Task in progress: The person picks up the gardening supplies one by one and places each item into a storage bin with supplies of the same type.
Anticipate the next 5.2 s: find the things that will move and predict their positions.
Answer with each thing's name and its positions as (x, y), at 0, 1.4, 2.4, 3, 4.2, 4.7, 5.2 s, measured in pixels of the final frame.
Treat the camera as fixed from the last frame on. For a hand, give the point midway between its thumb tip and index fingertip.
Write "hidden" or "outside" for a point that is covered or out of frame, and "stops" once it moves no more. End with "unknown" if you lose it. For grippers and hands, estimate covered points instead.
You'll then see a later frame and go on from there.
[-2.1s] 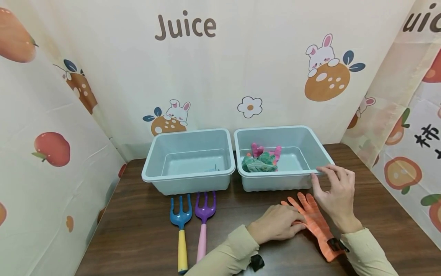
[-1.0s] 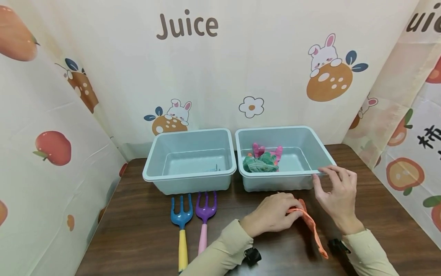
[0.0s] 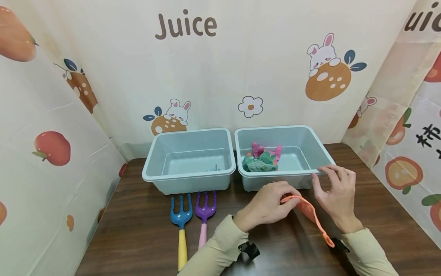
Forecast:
orange gardening glove: (309, 211) (307, 196) (306, 186) (306, 178) (298, 167) (295, 162) (293, 159)
left hand: (301, 201) (299, 187) (297, 176) (298, 170) (291, 157) (288, 153) (287, 149)

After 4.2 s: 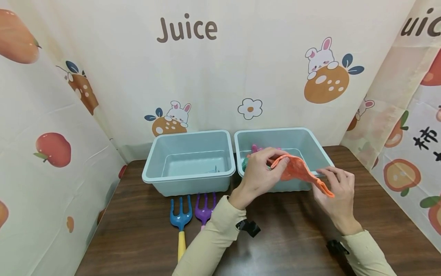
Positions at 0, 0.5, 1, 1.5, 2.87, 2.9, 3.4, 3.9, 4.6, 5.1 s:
orange gardening glove: (298, 169) (295, 164) (292, 160) (293, 156) (280, 151) (280, 151) (276, 150) (279, 155) (277, 163) (277, 163)
left hand: (291, 159) (288, 154) (286, 150) (288, 146) (278, 141) (278, 141) (272, 141) (270, 146) (269, 149) (265, 154)

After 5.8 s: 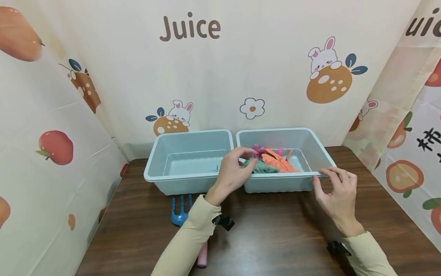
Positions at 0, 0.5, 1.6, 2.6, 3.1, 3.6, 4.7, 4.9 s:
left hand: (258, 158) (254, 163) (234, 180) (218, 187) (213, 201) (208, 222) (193, 232) (193, 233)
right hand: (319, 175) (319, 176) (316, 178) (280, 186) (266, 186) (257, 187) (242, 187) (238, 188)

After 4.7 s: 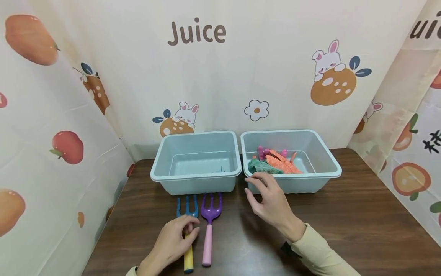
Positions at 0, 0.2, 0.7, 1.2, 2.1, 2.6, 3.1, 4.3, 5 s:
blue hand fork with yellow handle: (187, 232) (187, 232) (187, 232) (187, 232) (187, 232) (185, 230) (181, 225) (182, 220) (180, 220)
left hand: (197, 231) (198, 232) (195, 232) (192, 231) (188, 235) (184, 235) (181, 231) (182, 225) (180, 225)
right hand: (247, 187) (243, 187) (236, 186) (231, 185) (225, 184) stops

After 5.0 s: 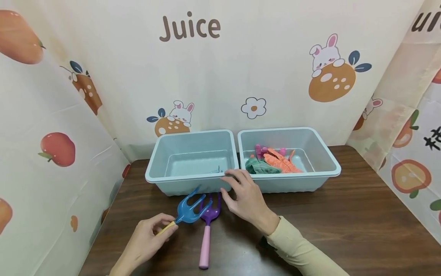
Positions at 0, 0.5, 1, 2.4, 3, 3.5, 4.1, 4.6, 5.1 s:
blue hand fork with yellow handle: (176, 222) (174, 221) (170, 221) (166, 211) (167, 202) (163, 198) (167, 187) (167, 181) (167, 175)
left hand: (176, 227) (175, 226) (170, 226) (165, 217) (167, 207) (163, 204) (166, 191) (165, 185) (166, 178)
right hand: (221, 187) (224, 184) (224, 182) (222, 177) stops

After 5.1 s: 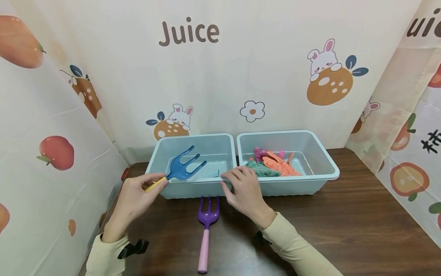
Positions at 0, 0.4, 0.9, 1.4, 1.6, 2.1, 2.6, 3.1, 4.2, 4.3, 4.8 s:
blue hand fork with yellow handle: (166, 178) (167, 174) (168, 172) (172, 166) (175, 164) (180, 161) (184, 161) (185, 161) (188, 170) (190, 173) (195, 176)
left hand: (165, 181) (164, 176) (166, 173) (170, 169) (174, 167) (177, 163) (181, 163) (183, 163) (185, 169) (184, 168) (183, 164)

